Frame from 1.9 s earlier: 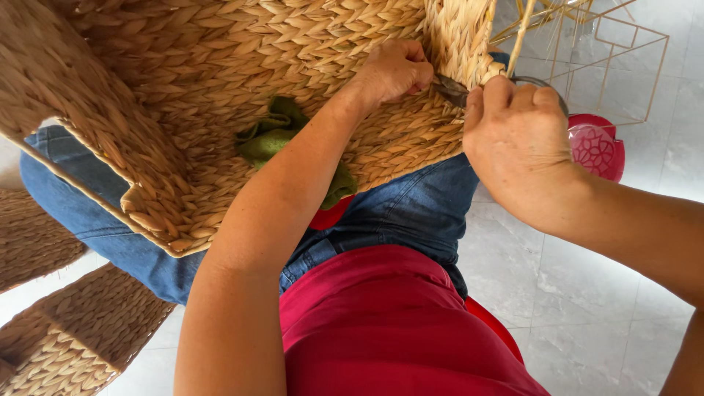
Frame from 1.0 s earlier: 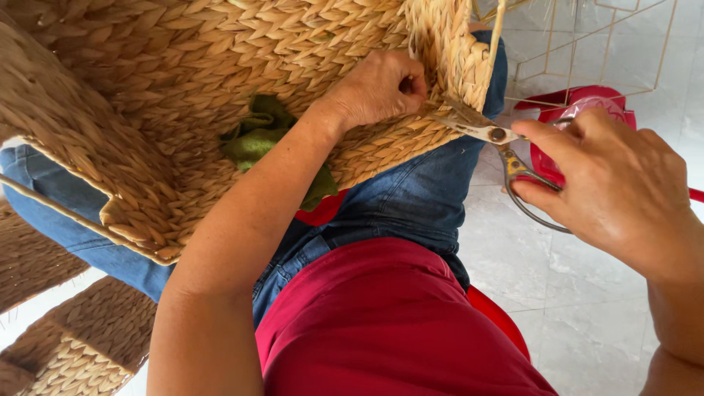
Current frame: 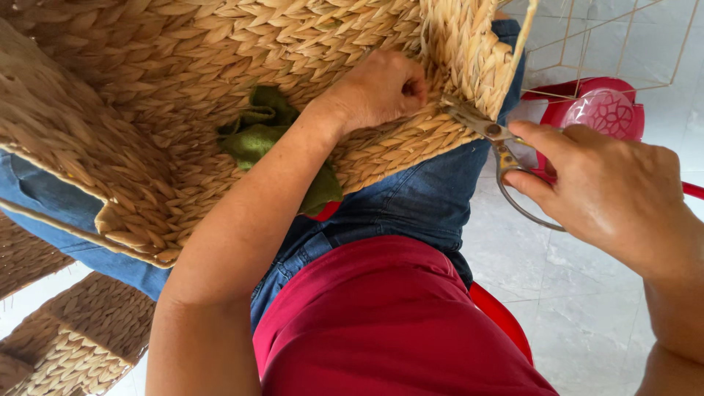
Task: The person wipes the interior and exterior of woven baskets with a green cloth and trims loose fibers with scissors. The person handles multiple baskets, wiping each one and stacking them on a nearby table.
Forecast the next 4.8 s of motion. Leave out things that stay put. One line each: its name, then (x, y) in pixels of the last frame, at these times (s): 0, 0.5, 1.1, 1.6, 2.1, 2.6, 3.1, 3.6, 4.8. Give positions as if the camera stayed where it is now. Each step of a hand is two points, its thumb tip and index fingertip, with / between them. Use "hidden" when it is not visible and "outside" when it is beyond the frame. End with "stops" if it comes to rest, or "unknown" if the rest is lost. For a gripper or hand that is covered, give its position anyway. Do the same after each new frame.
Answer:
rectangular woven basket: (248, 93) (248, 93) (248, 93) (248, 93) (278, 116) (279, 115) (276, 118) (276, 120) (278, 129)
metal scissors: (497, 134) (499, 152) (541, 187) (516, 155) (532, 149) (541, 153) (542, 149) (536, 150) (533, 149)
left hand: (419, 101)/(419, 98) (421, 125)/(415, 118) (422, 119)/(417, 120) (440, 217)/(439, 212) (413, 160)/(424, 156) (415, 159)/(431, 154) (410, 161)/(428, 154) (412, 163)/(426, 158) (386, 168)/(422, 169)
right hand: (511, 183)/(520, 127) (518, 208)/(516, 148) (562, 239)/(552, 173) (549, 203)/(527, 150) (577, 185)/(541, 141) (585, 191)/(550, 144) (587, 180)/(549, 140) (579, 183)/(545, 142) (583, 184)/(542, 141)

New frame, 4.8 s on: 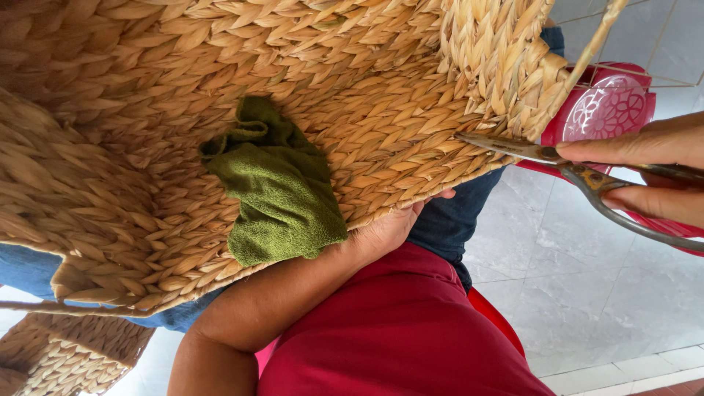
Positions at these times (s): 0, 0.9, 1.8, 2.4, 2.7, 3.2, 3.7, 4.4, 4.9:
rectangular woven basket: (273, 126) (274, 125) (273, 123) (273, 125) (275, 125) (255, 86) (244, 39) (269, 75) (281, 101)
metal scissors: (557, 157) (554, 158) (541, 160) (555, 154) (585, 144) (655, 125) outside outside outside
left hand: (392, 167)/(431, 169) (401, 164)/(433, 159) (409, 189)/(422, 163) (419, 177)/(424, 155) (417, 176)/(427, 157) (373, 147)/(404, 137) (264, 342)/(274, 318) outside outside
right hand: (608, 200)/(569, 149) (599, 200)/(560, 152) (593, 203)/(558, 155) (603, 197)/(566, 144) (635, 197)/(597, 142) (662, 159)/(657, 100) outside outside outside

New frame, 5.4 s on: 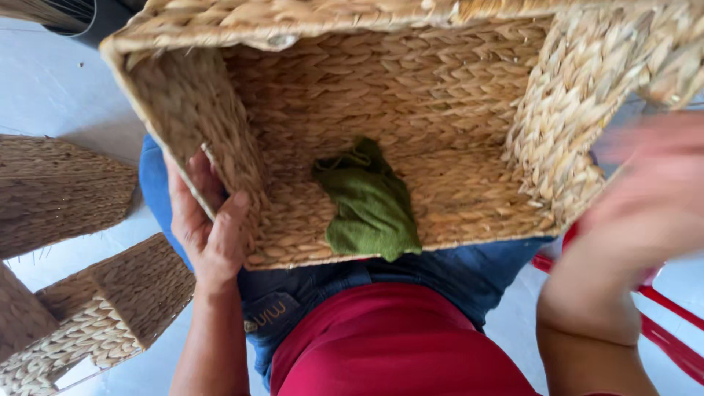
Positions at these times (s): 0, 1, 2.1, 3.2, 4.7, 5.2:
rectangular woven basket: (368, 121) (378, 132) (374, 151) (382, 148) (381, 155) (371, 149)
green cloth: (367, 201) (305, 163) (435, 154) (423, 152) (395, 155) (450, 150)
left hand: (243, 198)/(179, 146) (251, 187)/(195, 143) (252, 190)/(191, 151) (255, 182)/(199, 149) (247, 188)/(185, 152) (246, 194)/(180, 151)

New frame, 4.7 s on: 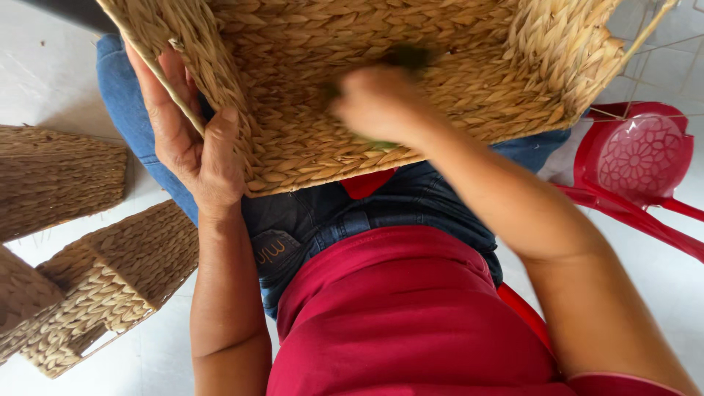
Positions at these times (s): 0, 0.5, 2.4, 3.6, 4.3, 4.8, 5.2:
rectangular woven basket: (374, 61) (362, 49) (380, 67) (373, 66) stops
metal scissors: hidden hidden hidden (489, 133) (473, 133) stops
green cloth: (391, 72) (451, 62) (438, 59) stops
left hand: (227, 114)/(144, 71) (226, 119)/(138, 68) (219, 121)/(141, 84) (391, 116)/(386, 113) (394, 105)/(388, 103) (347, 157)/(348, 149) (347, 152)/(341, 151)
right hand: (340, 109)/(347, 100) (452, 69)/(456, 53) unknown

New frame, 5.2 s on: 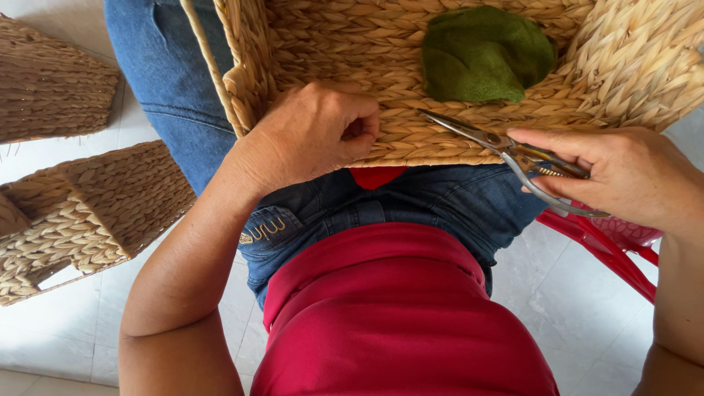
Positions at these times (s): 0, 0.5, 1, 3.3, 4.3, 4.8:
rectangular woven basket: (429, 61) (429, 61) outside outside outside outside
metal scissors: (500, 143) (493, 145) outside hidden hidden hidden
green cloth: (485, 55) (485, 55) (485, 55) (485, 55) (529, 78) (412, 47)
left hand: (364, 138)/(358, 135) (240, 69)/(192, 36) (234, 74)/(216, 26) (213, 103)/(197, 67) unknown
right hand: (533, 186)/(513, 133) (520, 185)/(503, 131) outside outside (518, 130)/(556, 73) (437, 81)/(422, 41)

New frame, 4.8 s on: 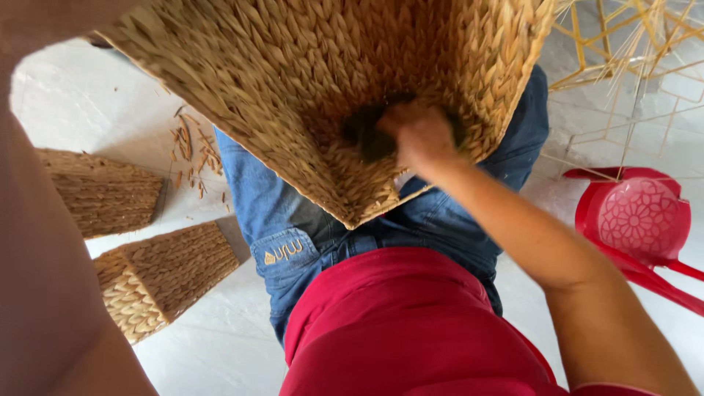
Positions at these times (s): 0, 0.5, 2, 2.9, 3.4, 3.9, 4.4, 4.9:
rectangular woven basket: (355, 78) (378, 94) (374, 100) (358, 70) (358, 46) (370, 48) (412, 102) (408, 101)
green cloth: (380, 126) (389, 137) (344, 141) (410, 105) (407, 104) (480, 48) (310, 51) (452, 35)
right hand: (406, 144)/(387, 121) (348, 174)/(346, 151) (349, 192)/(336, 165) (428, 135)/(419, 118) (423, 140)/(416, 122) (503, 78)/(499, 42) (307, 101)/(299, 56) (474, 50)/(470, 24)

